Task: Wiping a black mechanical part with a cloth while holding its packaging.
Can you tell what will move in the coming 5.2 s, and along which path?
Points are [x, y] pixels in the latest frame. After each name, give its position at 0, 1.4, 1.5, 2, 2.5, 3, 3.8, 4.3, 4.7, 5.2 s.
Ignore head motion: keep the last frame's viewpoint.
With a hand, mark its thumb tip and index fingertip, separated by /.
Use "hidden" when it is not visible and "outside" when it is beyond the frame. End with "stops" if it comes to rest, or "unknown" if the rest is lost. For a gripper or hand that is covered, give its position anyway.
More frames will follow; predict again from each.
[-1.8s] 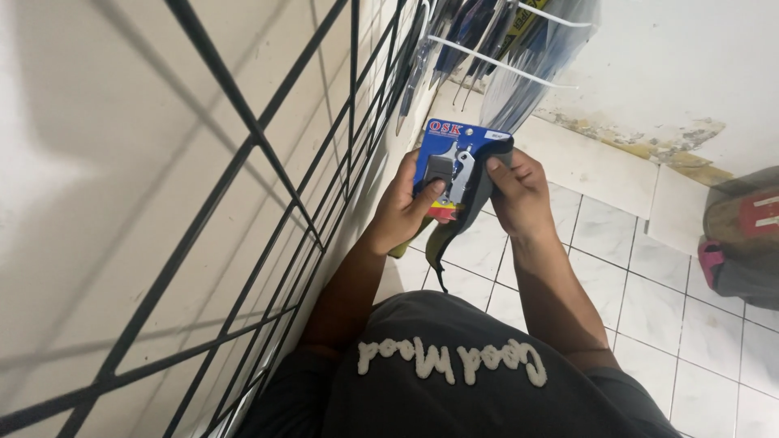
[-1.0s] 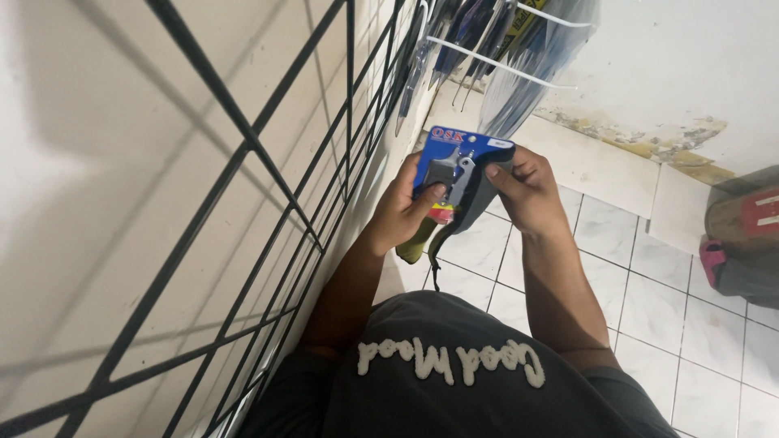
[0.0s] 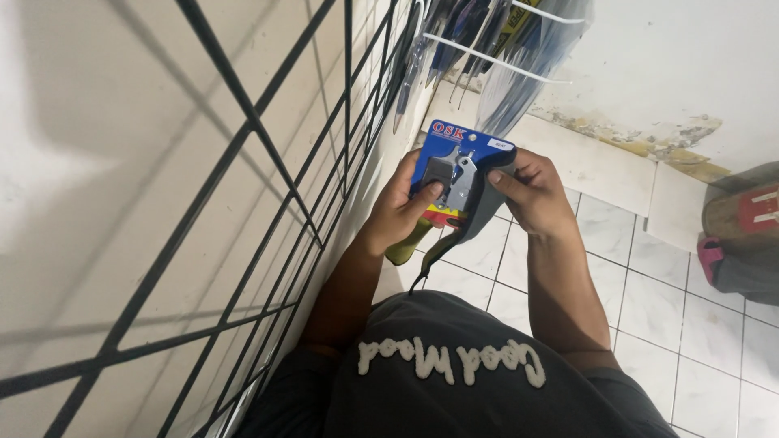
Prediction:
blue OSK brake pad package: [458, 172] [454, 168] [455, 170] [461, 172] [457, 162] [451, 154] [446, 146] [462, 146] [449, 138] [460, 141]
dark gray and green cloth: [480, 203] [466, 209] [470, 205] [466, 215] [462, 209] [455, 206] [452, 199] [465, 198] [460, 198] [458, 190]
left hand: [440, 187]/[441, 151] [437, 181]/[435, 145] [442, 186]/[439, 146] [446, 188]/[445, 150] [440, 169]/[435, 136] [432, 161]/[428, 128] [432, 157]/[425, 120] [441, 153]/[427, 111] [434, 150]/[415, 110] [435, 148]/[432, 108]
right hand: [488, 176]/[484, 166] [482, 180]/[479, 179] [493, 172]/[487, 172] [481, 196]/[481, 188] [485, 166]/[485, 170] [471, 166]/[473, 168] [472, 157]/[470, 161] [489, 148]/[485, 156] [460, 171]/[463, 162] [443, 179]/[474, 143]

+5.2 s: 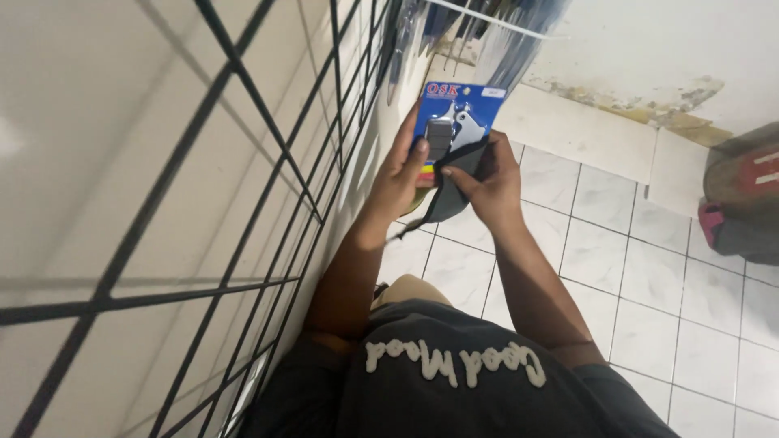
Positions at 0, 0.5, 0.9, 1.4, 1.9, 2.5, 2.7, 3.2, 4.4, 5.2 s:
blue OSK brake pad package: [455, 134] [459, 129] [453, 124] [440, 122] [463, 129] [456, 133] [456, 134] [460, 141] [465, 142] [472, 145]
dark gray and green cloth: [453, 184] [456, 183] [459, 182] [473, 175] [463, 168] [462, 166] [465, 168] [470, 174] [473, 183] [482, 172]
left hand: [428, 143]/[425, 97] [431, 142]/[428, 108] [412, 134]/[418, 105] [414, 137]/[412, 108] [433, 150]/[434, 117] [416, 140]/[432, 110] [408, 142]/[428, 109] [434, 148]/[445, 114] [453, 166]/[431, 117] [454, 169]/[442, 119]
right hand: [437, 173]/[470, 134] [439, 166]/[490, 115] [449, 164]/[486, 112] [524, 173]/[520, 151] [430, 177]/[492, 125] [439, 172]/[486, 123] [442, 173]/[483, 129] [456, 179]/[483, 143] [460, 168]/[493, 136] [469, 173]/[507, 135]

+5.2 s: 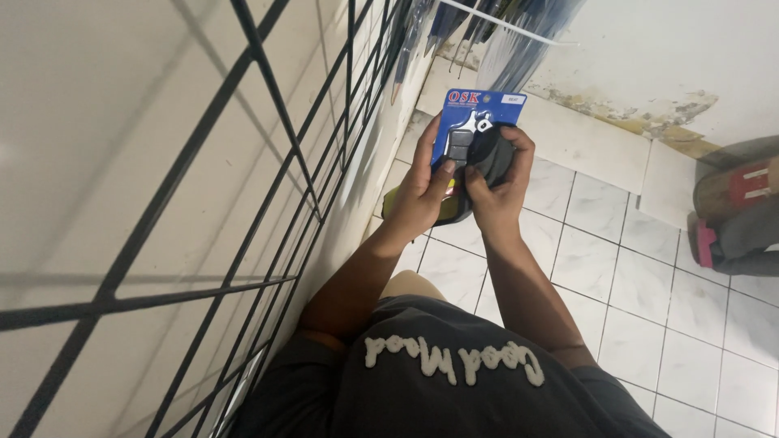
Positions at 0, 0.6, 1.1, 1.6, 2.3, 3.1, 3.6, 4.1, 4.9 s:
blue OSK brake pad package: [472, 140] [472, 142] [472, 147] [472, 152] [468, 153] [475, 157] [477, 150] [473, 146] [467, 145]
dark gray and green cloth: [482, 168] [482, 169] [482, 173] [482, 179] [478, 185] [482, 183] [482, 179] [478, 178] [475, 183]
left hand: [454, 164]/[443, 114] [459, 166]/[443, 115] [462, 169]/[446, 120] [463, 176]/[451, 127] [468, 179]/[439, 124] [466, 182]/[452, 134] [467, 179]/[453, 127] [455, 168]/[442, 118] [442, 160]/[426, 110]
right hand: [469, 169]/[507, 131] [469, 166]/[505, 135] [473, 168]/[508, 148] [477, 152]/[528, 129] [486, 153]/[519, 142] [480, 158]/[522, 147] [482, 153]/[525, 143] [476, 159]/[521, 141] [451, 175]/[500, 142]

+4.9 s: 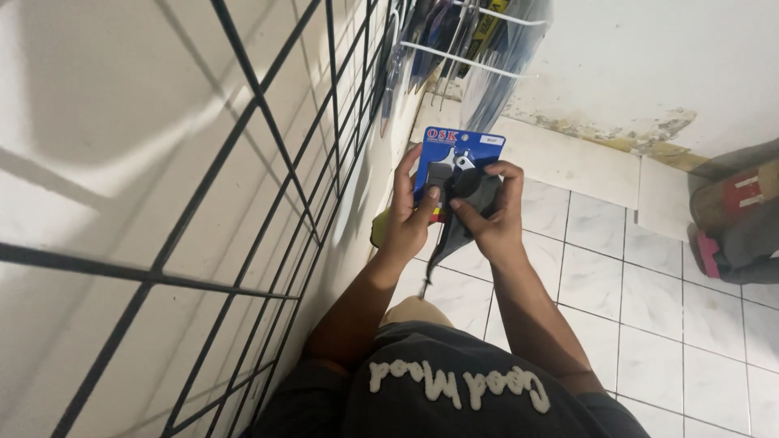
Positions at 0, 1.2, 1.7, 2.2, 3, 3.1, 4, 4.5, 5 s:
left hand: [434, 190]/[416, 145] [433, 187]/[414, 142] [457, 201]/[444, 157] [446, 194]/[433, 150] [440, 188]/[423, 141] [439, 187]/[422, 140] [440, 195]/[434, 153] [435, 186]/[417, 138] [431, 186]/[412, 138]
right hand: [445, 203]/[488, 169] [456, 201]/[521, 135] [476, 179]/[534, 125] [476, 169]/[513, 124] [450, 195]/[507, 132] [452, 200]/[507, 137] [483, 178]/[487, 176] [483, 171]/[479, 170] [490, 170]/[487, 172]

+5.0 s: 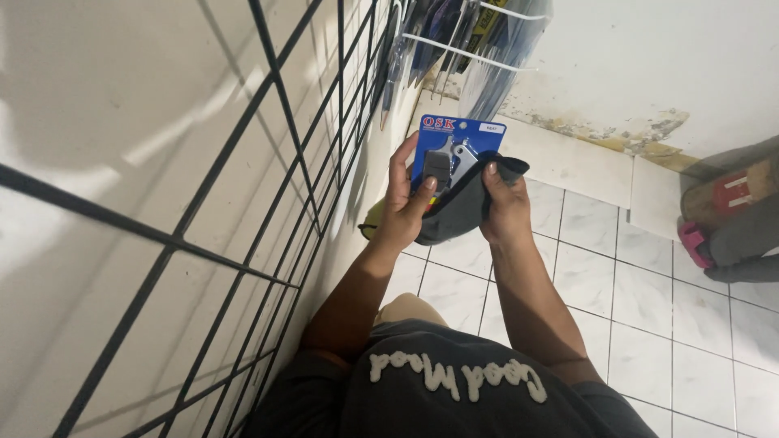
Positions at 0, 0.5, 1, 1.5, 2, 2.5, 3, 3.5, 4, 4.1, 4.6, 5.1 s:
blue OSK brake pad package: [455, 163] [451, 161] [451, 158] [453, 161] [451, 159] [457, 164] [450, 162] [454, 164] [464, 175] [471, 159] [462, 164] [463, 164]
dark gray and green cloth: [465, 204] [462, 210] [465, 205] [465, 204] [466, 211] [468, 214] [463, 213] [468, 210] [483, 211] [476, 212] stops
left hand: [435, 181]/[416, 133] [430, 177]/[408, 131] [432, 173]/[409, 129] [435, 177]/[411, 133] [429, 174]/[409, 130] [434, 181]/[414, 134] [425, 178]/[406, 133] [432, 180]/[417, 133] [445, 189]/[431, 137] [434, 178]/[415, 136] [450, 182]/[423, 145] [452, 180]/[424, 133]
right hand: [493, 167]/[489, 169] [453, 193]/[462, 169] [441, 198]/[474, 141] [445, 197]/[474, 142] [453, 201]/[463, 177] [487, 176]/[482, 184] [477, 172]/[479, 176] [480, 173]/[483, 179] [493, 168]/[502, 165] [507, 165]/[512, 166] [487, 172]/[501, 168] [486, 171]/[502, 166]

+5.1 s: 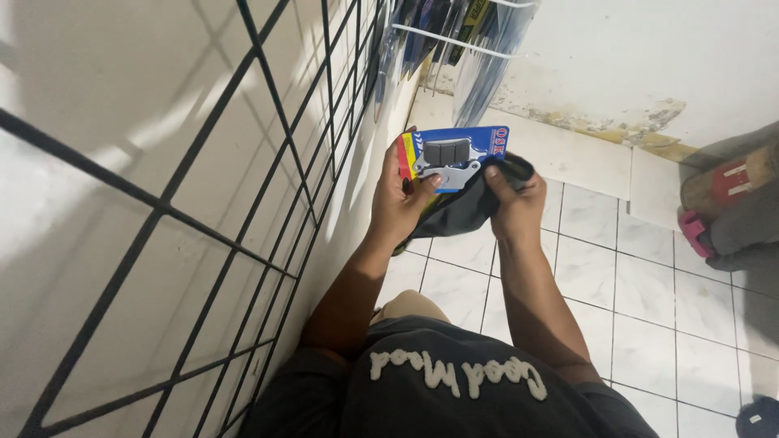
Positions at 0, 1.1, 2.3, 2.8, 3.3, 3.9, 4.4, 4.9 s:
blue OSK brake pad package: [454, 159] [447, 157] [450, 151] [451, 147] [444, 147] [444, 154] [445, 159] [438, 155]
dark gray and green cloth: [466, 207] [455, 204] [456, 208] [453, 208] [446, 209] [447, 213] stops
left hand: [443, 176]/[414, 129] [447, 171]/[414, 145] [440, 175]/[396, 134] [439, 170]/[402, 122] [433, 171]/[399, 122] [430, 169]/[402, 118] [430, 173]/[406, 123] [421, 169]/[399, 120]
right hand: [478, 166]/[494, 160] [459, 177]/[476, 174] [471, 172]/[485, 160] [456, 173]/[472, 159] [447, 175]/[464, 158] [447, 186]/[467, 156] [447, 189]/[466, 158] [443, 195]/[463, 154]

